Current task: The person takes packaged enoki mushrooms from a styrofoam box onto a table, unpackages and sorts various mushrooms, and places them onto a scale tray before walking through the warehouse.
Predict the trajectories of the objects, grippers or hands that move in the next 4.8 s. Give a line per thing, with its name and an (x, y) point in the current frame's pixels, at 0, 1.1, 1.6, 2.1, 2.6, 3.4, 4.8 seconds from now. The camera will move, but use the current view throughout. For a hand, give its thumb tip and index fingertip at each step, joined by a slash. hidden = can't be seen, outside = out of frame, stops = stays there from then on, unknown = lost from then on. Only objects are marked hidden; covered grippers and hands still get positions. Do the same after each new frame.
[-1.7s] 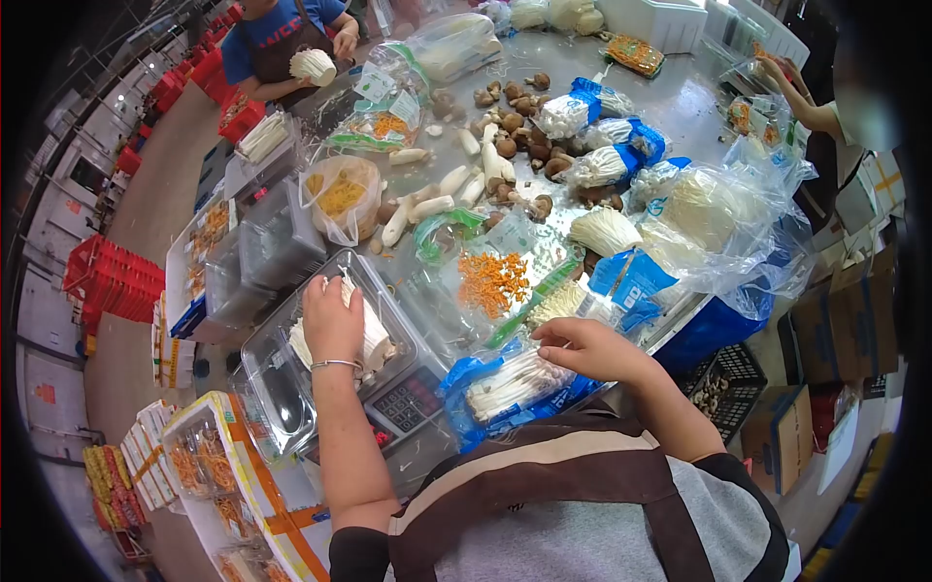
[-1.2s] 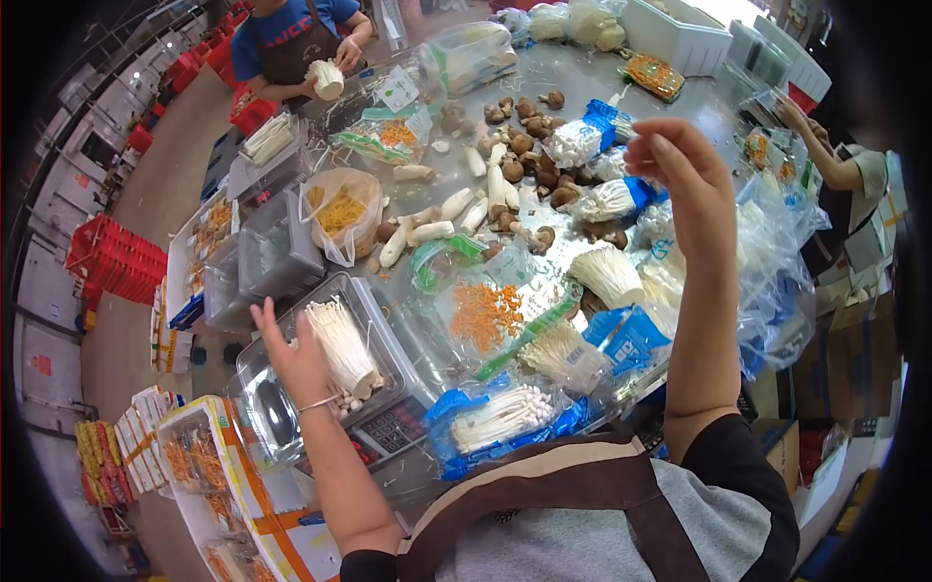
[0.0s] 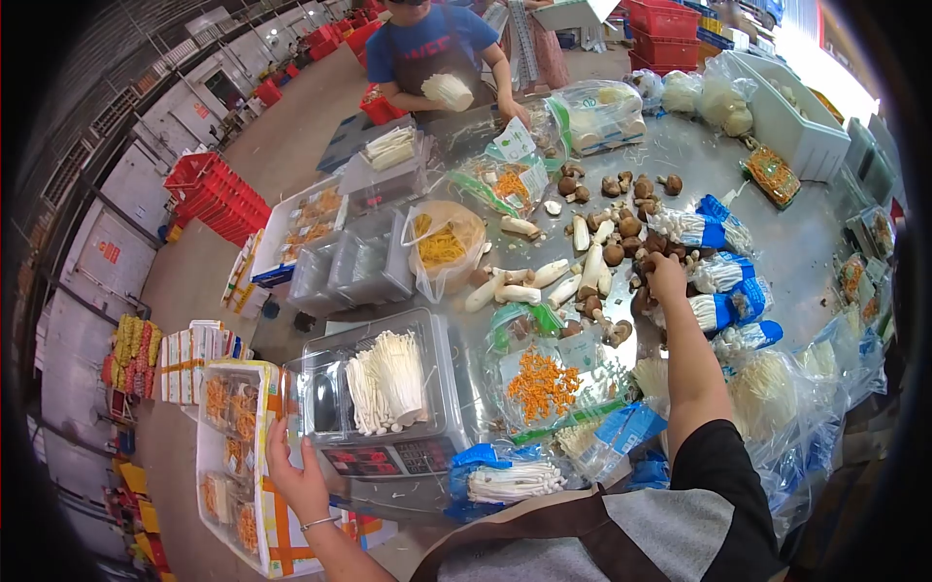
brown shiitake mushroom: hidden (633, 256) (473, 467) (436, 488) (462, 493) (657, 566) (491, 421)
brown shiitake mushroom: hidden (627, 232) (476, 424) (451, 456) (471, 474) outside hidden
left hand: (301, 443)/(281, 420) (354, 437)/(335, 409) (505, 505)/(441, 422) (466, 498)/(403, 452) (479, 489)/(444, 437) (660, 563)/(696, 555) (507, 417)/(510, 398)
right hand: (653, 274)/(650, 259) (637, 224)/(638, 214) (494, 444)/(495, 421) (473, 480)/(467, 448) (489, 493)/(487, 467) outside (631, 260)/(626, 245)

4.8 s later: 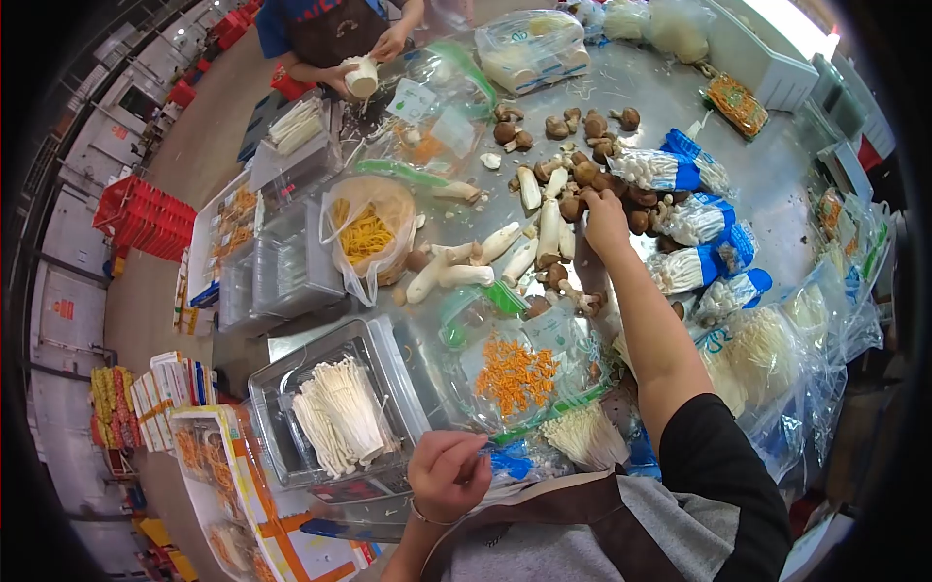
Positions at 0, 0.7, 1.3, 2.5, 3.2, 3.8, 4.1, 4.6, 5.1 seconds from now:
brown shiitake mushroom: (465, 469) (458, 459) (496, 553) (496, 563) (472, 567) (311, 527) (321, 498) (339, 449) (339, 449)
brown shiitake mushroom: (590, 198) (605, 240) (684, 444) (667, 487) (625, 460) (446, 434) (316, 413) stops
left hand: (482, 456)/(481, 440) (499, 464)/(497, 446) (543, 573)/(558, 568) (537, 580)/(554, 577) (517, 580)/(528, 572) (288, 533)/(282, 518) (316, 474)/(286, 454) (275, 499)/(247, 486) (266, 508)/(251, 492)
right hand: (596, 215)/(586, 197) (608, 261)/(620, 238) (697, 515)/(697, 482) (687, 559)/(707, 500) (667, 520)/(663, 466) (427, 476)/(408, 434) (298, 441)/(288, 412) (389, 383)/(386, 364) (551, 374)/(540, 359)

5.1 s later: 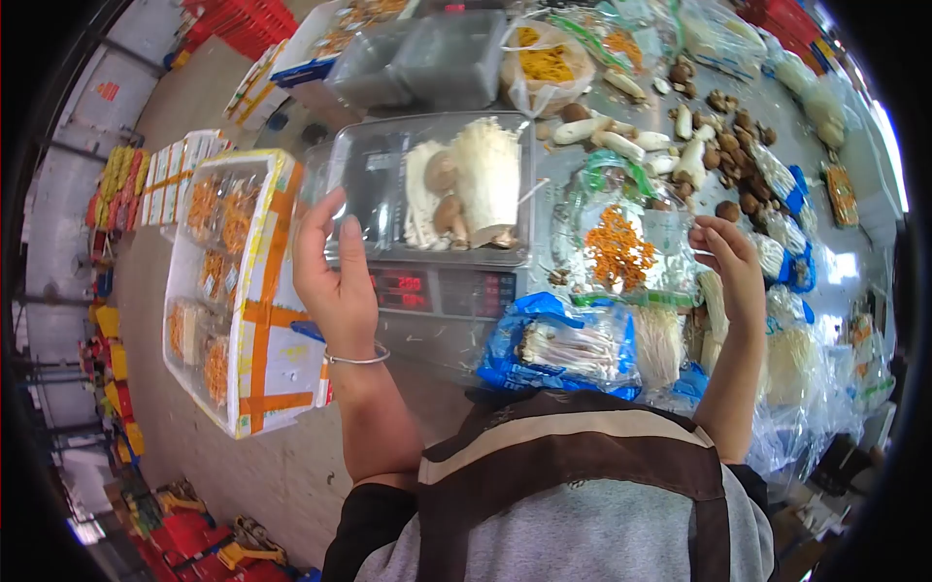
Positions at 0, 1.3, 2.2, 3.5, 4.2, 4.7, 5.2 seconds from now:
clear bag with orange and green print: (619, 244) (631, 241) (762, 334) (715, 446) hidden hidden hidden
blue plastic trash bag: (735, 442) (735, 442) (735, 442) (735, 442) (766, 452) stops
left hand: (348, 221)/(336, 196) (595, 256)/(573, 210) (740, 337)/(757, 303) (792, 331)/(797, 315) unknown
right hand: (711, 230)/(698, 220) (673, 267)/(686, 233) (776, 343)/(804, 304) (718, 455)/(717, 466) (756, 434)/(751, 435) (749, 443)/(744, 441) (762, 435)/(759, 435)

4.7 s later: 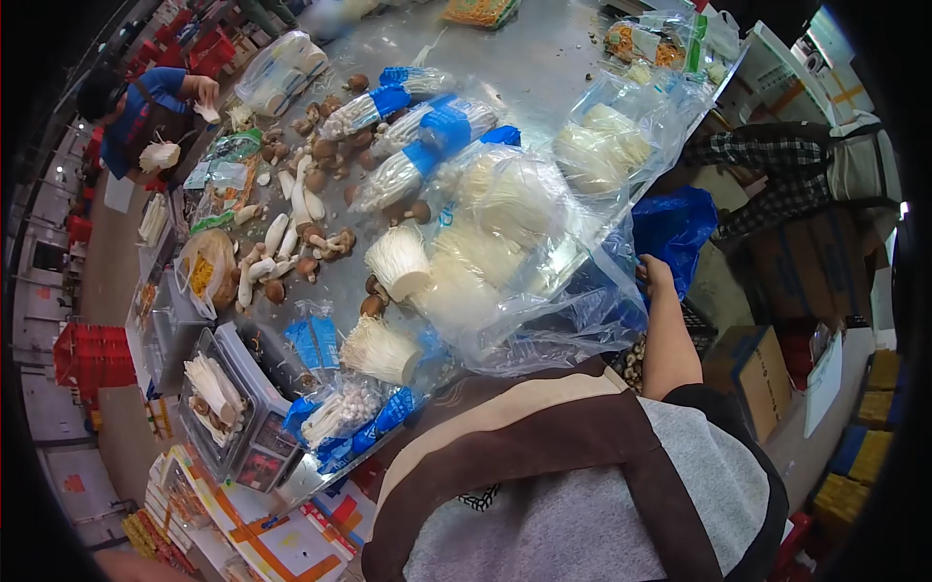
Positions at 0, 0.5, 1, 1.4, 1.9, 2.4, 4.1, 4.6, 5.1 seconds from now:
blue plastic trash bag: (670, 240) (668, 236) (657, 245) (675, 232) (628, 276) stops
left hand: (178, 62)/(180, 41) (168, 60)/(169, 37) (342, 239)/(333, 200) (166, 324)/(153, 278) unknown
right hand: (639, 256)/(637, 258) (636, 239)/(635, 241) (642, 250)/(641, 251) (637, 239)/(639, 242) (681, 150)/(673, 151) (688, 116)/(685, 109) outside outside outside

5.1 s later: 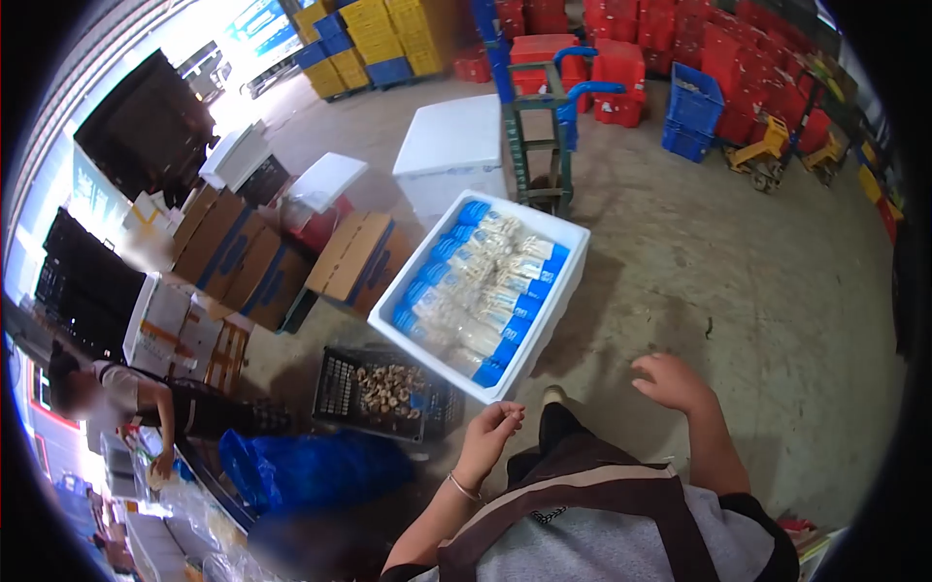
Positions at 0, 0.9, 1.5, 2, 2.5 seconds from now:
left hand: (518, 415)/(523, 409) (721, 275)/(721, 271) (712, 126)/(712, 127) (671, 72)/(670, 73) (596, 7)/(595, 5)
right hand: (638, 383)/(636, 366) (767, 260)/(762, 258) (730, 323)/(730, 325) (735, 139)/(735, 141) (634, 65)/(634, 67)

